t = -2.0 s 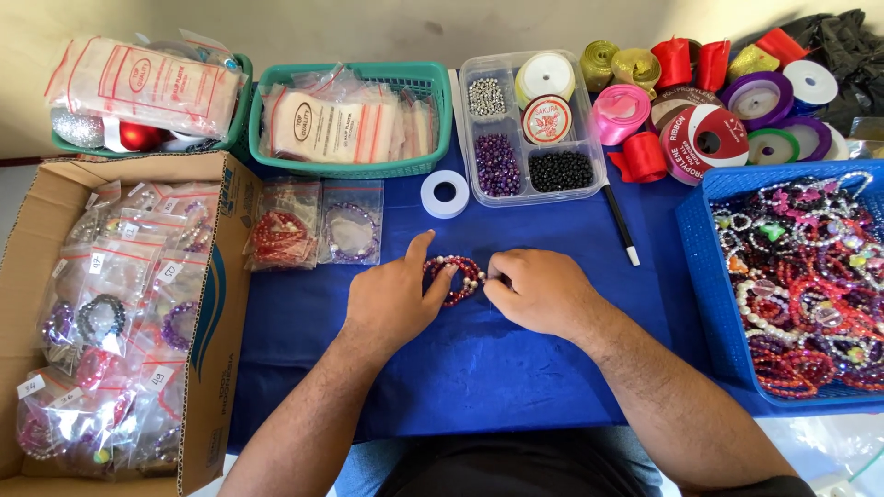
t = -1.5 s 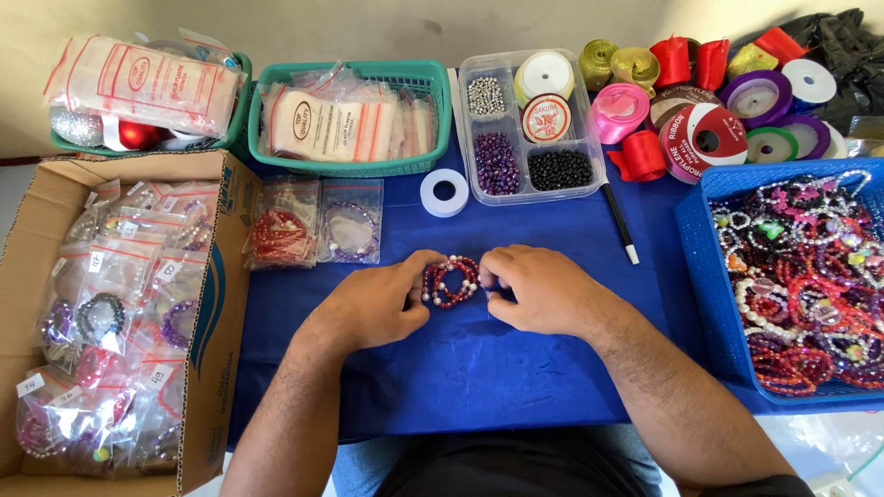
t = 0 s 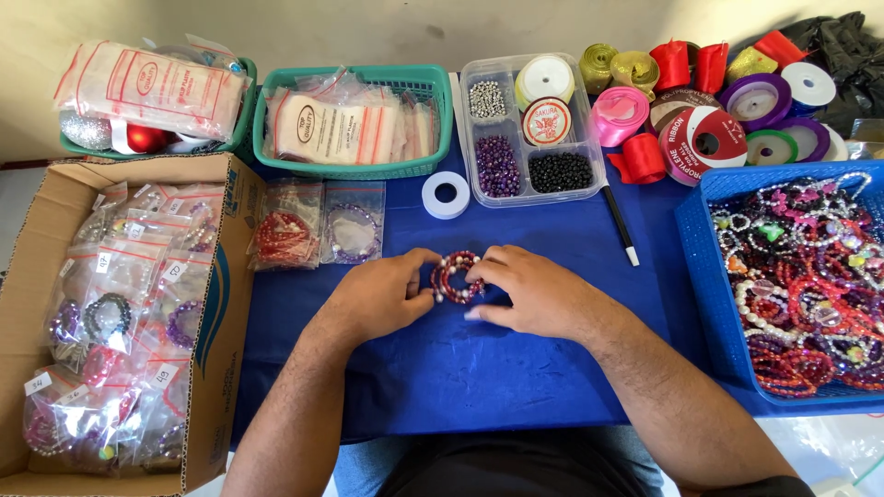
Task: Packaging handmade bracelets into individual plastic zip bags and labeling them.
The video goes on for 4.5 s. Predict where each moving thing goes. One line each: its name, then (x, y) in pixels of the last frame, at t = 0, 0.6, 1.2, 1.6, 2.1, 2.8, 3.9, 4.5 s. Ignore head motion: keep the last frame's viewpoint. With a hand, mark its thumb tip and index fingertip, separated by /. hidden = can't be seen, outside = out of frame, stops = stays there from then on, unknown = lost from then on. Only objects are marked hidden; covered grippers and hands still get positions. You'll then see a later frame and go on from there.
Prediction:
small clear zip bag: hidden hidden hidden hidden hidden (419, 131) (446, 270) (403, 313)
left hand: (429, 301)/(434, 262) (442, 321)/(428, 286) (445, 304)/(431, 264) (450, 302)/(436, 258) (418, 158)/(405, 163) (417, 134)/(415, 142) (456, 265)/(455, 214) (437, 288)/(437, 252)
right hand: (474, 315)/(474, 283) (475, 307)/(473, 277) (479, 299)/(480, 274) (475, 315)/(475, 274) (478, 278)/(490, 268) (481, 258)/(488, 251) (495, 236)/(492, 257) (457, 302)/(479, 242)

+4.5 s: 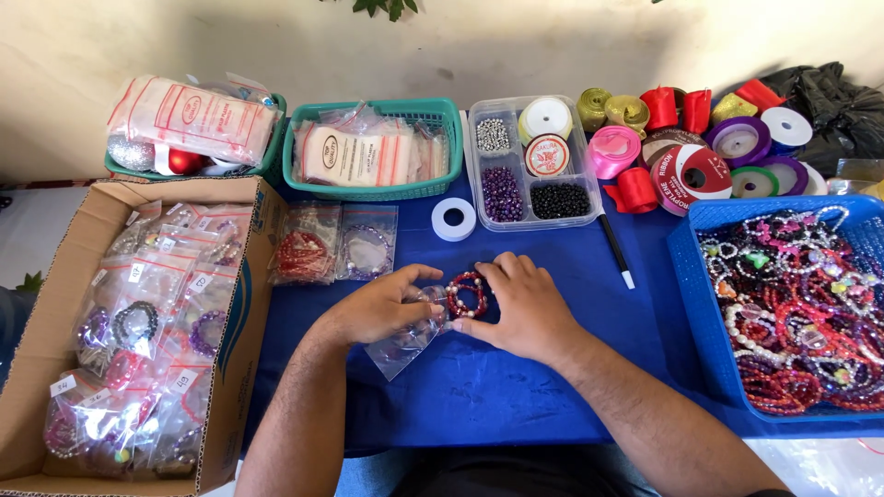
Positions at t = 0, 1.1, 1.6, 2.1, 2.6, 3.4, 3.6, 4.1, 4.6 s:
red and white beaded bracelet: (467, 294) (469, 289) (475, 295) (473, 288) (475, 295) (478, 306) (484, 299) (474, 295) (465, 294)
small clear zip bag: (406, 335) (414, 323) (426, 328) (430, 329) (438, 325) (453, 331) (452, 330) (458, 329) (457, 321)
left hand: (439, 311)/(440, 277) (434, 304)/(435, 277) (445, 308)/(454, 281) (446, 297)/(452, 277) (455, 302)/(461, 275) (465, 317)/(475, 283) (466, 311)/(473, 276) (465, 305)/(474, 276) (464, 298)/(470, 270)
right hand: (459, 325)/(480, 267) (483, 299)/(486, 288) (477, 305)/(474, 313) (479, 300)/(482, 292) (481, 308)/(478, 292) (492, 312)/(473, 287) (496, 291)/(485, 279) (486, 290)/(476, 271) (486, 284)/(478, 263)

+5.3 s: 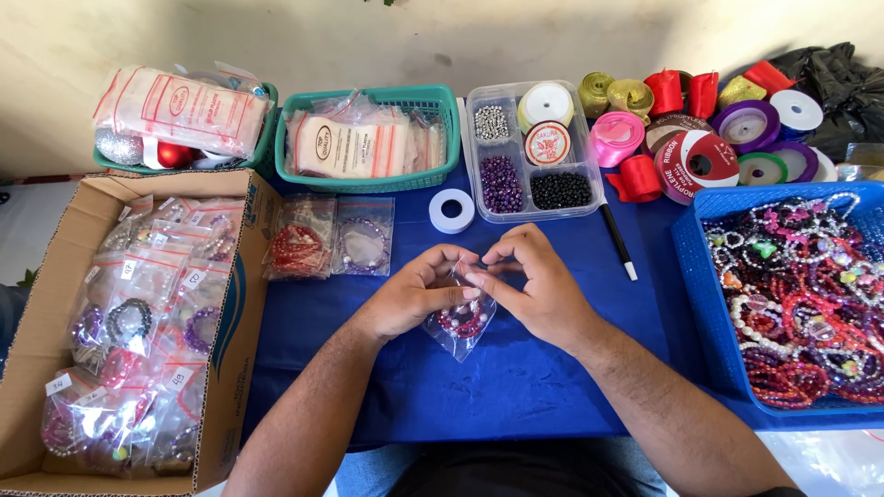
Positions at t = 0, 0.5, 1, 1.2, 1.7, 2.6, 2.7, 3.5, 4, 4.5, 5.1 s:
red and white beaded bracelet: (461, 316) (461, 304) (460, 287) (473, 281) (470, 301) stops
small clear zip bag: (460, 313) (459, 297) (458, 276) (469, 272) (468, 280) (474, 280) (474, 280) (475, 287) (475, 292) (475, 290) (470, 287)
left hand: (468, 290)/(475, 261) (459, 278)/(462, 249) (448, 266)/(452, 238) (467, 289)/(471, 249) (474, 297)/(477, 274) (449, 258)/(457, 261) (449, 258)/(457, 262) (450, 261)/(458, 262) (455, 270)/(463, 269) (460, 269)/(466, 267) (449, 262)/(454, 267)
right hand: (481, 277)/(491, 260) (479, 294)/(478, 284) (483, 284)/(492, 270) (492, 264)/(493, 258) (498, 258)/(501, 256) (501, 252)/(505, 256) (501, 253)/(505, 256) (493, 271)/(499, 272) (476, 278)/(479, 276) (485, 273)/(486, 273) (500, 263)/(504, 264)

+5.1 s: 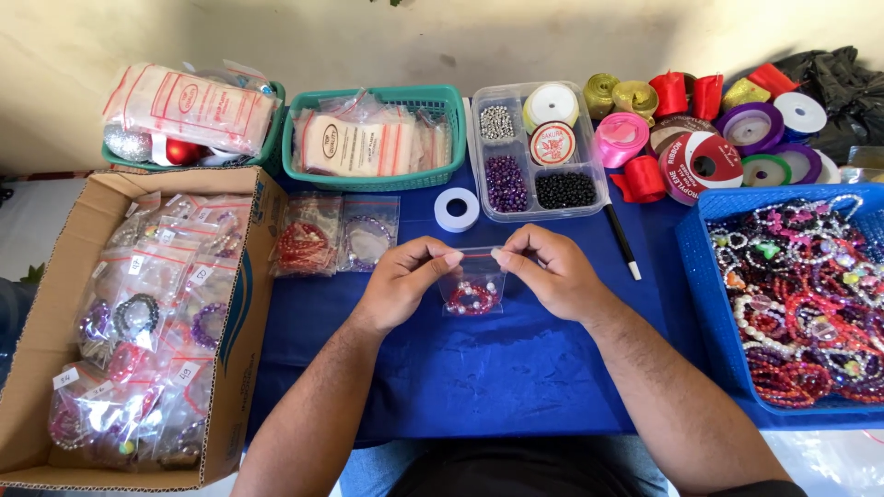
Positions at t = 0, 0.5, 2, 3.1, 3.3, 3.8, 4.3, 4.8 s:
red and white beaded bracelet: (471, 297) (461, 299) (363, 249) (360, 246) (361, 247) (367, 254) stops
small clear zip bag: (472, 282) (463, 278) (358, 237) (358, 234) (358, 235) (373, 235) stops
white pearl bracelet: (761, 322) (761, 322) hidden hidden hidden hidden hidden (745, 289)
left hand: (451, 257)/(456, 262) (438, 248)/(454, 250) (509, 317)/(505, 263) (508, 316)/(506, 262) (507, 316)/(508, 262) (509, 321)/(507, 261) (491, 321)/(477, 260) (462, 306)/(465, 280)
right hand: (503, 258)/(506, 259) (477, 291)/(469, 269) (385, 258)/(384, 208) (383, 249)/(380, 216) (388, 248)/(385, 222) (398, 252)/(386, 238) (496, 230)/(492, 210) (723, 303)/(719, 290)

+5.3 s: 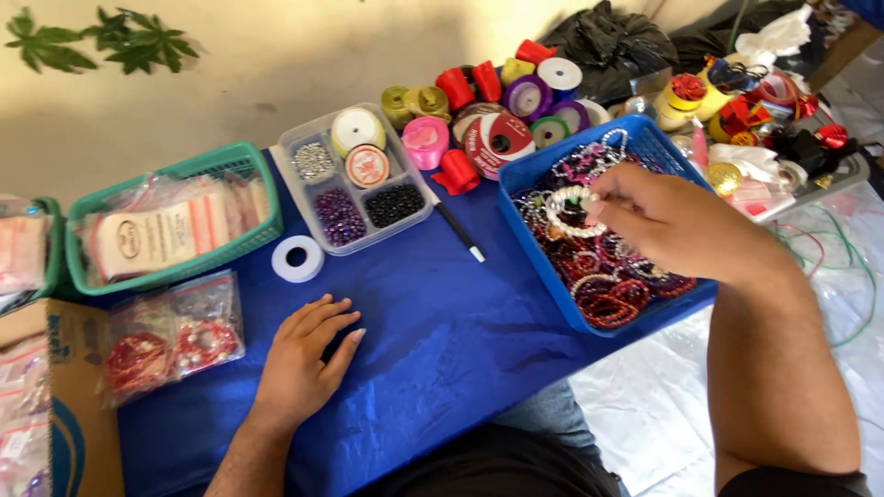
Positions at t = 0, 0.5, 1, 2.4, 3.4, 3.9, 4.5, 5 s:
white pearl bracelet: (576, 211) (326, 326) (353, 337) (338, 337) stops
small clear zip bag: hidden hidden hidden hidden hidden (258, 204) (331, 305) (354, 343)
left hand: (358, 338)/(354, 317) (324, 342)/(334, 315) (343, 343)/(341, 319) (229, 319)/(210, 315) (270, 207)/(259, 196) (257, 212)/(251, 208) (325, 335)/(302, 323) (335, 345)/(334, 339)
right hand: (590, 212)/(596, 208) (356, 306)/(352, 302) (357, 328)/(361, 307) (355, 323)/(363, 308) (351, 333)/(361, 312) (348, 336)/(353, 301) (353, 302)/(353, 296) (348, 315)/(361, 317)

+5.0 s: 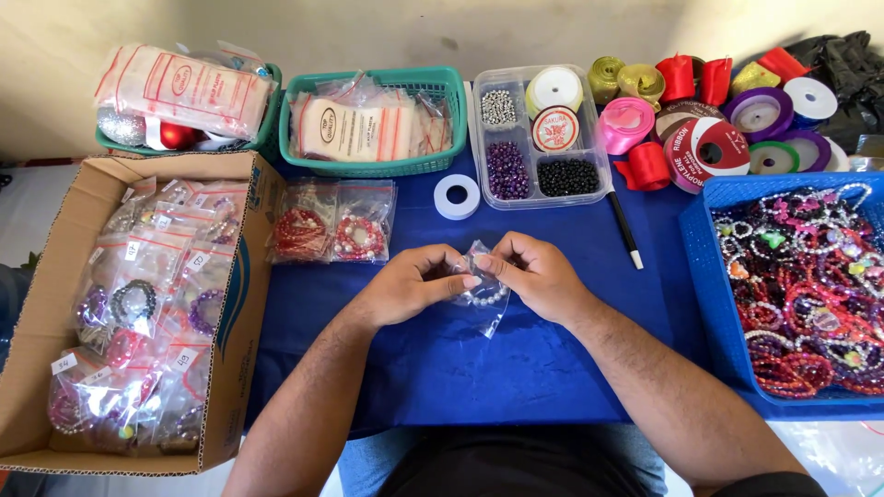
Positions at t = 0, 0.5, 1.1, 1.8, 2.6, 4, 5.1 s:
small clear zip bag: (482, 290) (458, 289) (449, 291) (466, 281) (463, 284) (451, 273) (450, 275)
left hand: (469, 284)/(466, 278) (456, 273)/(452, 280) (452, 283)/(460, 269) (483, 321)/(470, 236) (472, 303)/(476, 259) (472, 306)/(462, 234) (471, 308)/(460, 244)
right hand: (485, 262)/(493, 269) (490, 256)/(496, 256) (482, 280)/(477, 277) (497, 279)/(474, 280) (478, 292)/(484, 278) (500, 254)/(491, 252) (502, 278)/(507, 277)

